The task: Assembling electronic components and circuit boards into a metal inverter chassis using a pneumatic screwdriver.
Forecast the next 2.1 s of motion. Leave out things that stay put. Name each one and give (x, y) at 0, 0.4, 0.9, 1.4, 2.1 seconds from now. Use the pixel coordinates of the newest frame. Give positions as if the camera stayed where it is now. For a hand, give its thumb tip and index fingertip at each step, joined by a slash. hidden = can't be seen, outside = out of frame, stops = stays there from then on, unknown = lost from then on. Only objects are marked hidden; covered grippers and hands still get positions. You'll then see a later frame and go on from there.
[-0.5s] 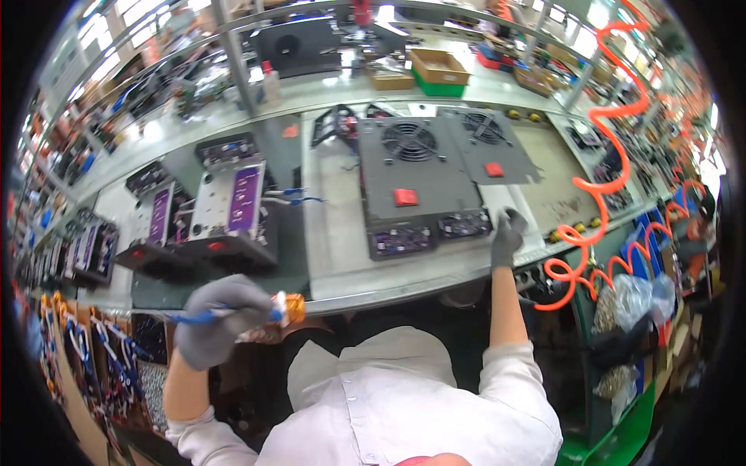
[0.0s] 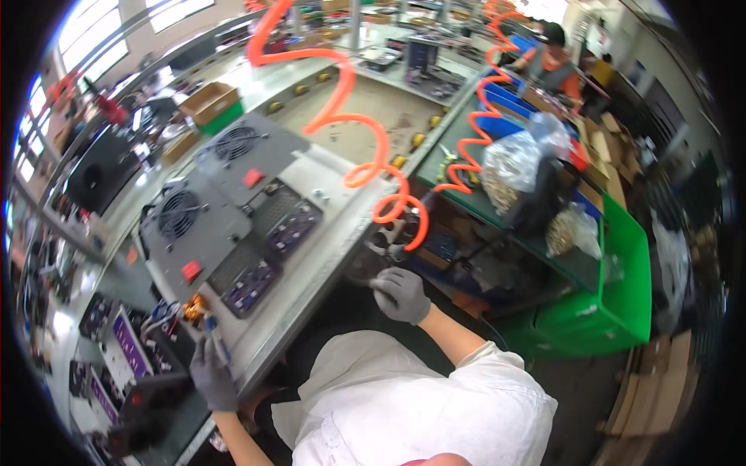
black fabric bag with strap: (541, 200) (541, 200) (546, 212) (578, 195) (589, 231)
left hand: (217, 359)/(213, 342) (199, 365)/(192, 354) (207, 368)/(203, 360) (252, 363)/(247, 354) (288, 434)/(286, 428)
right hand: (382, 283)/(379, 277) (519, 222)/(516, 221) (489, 254)/(495, 256) (622, 128)/(616, 139) (620, 166)/(621, 183)

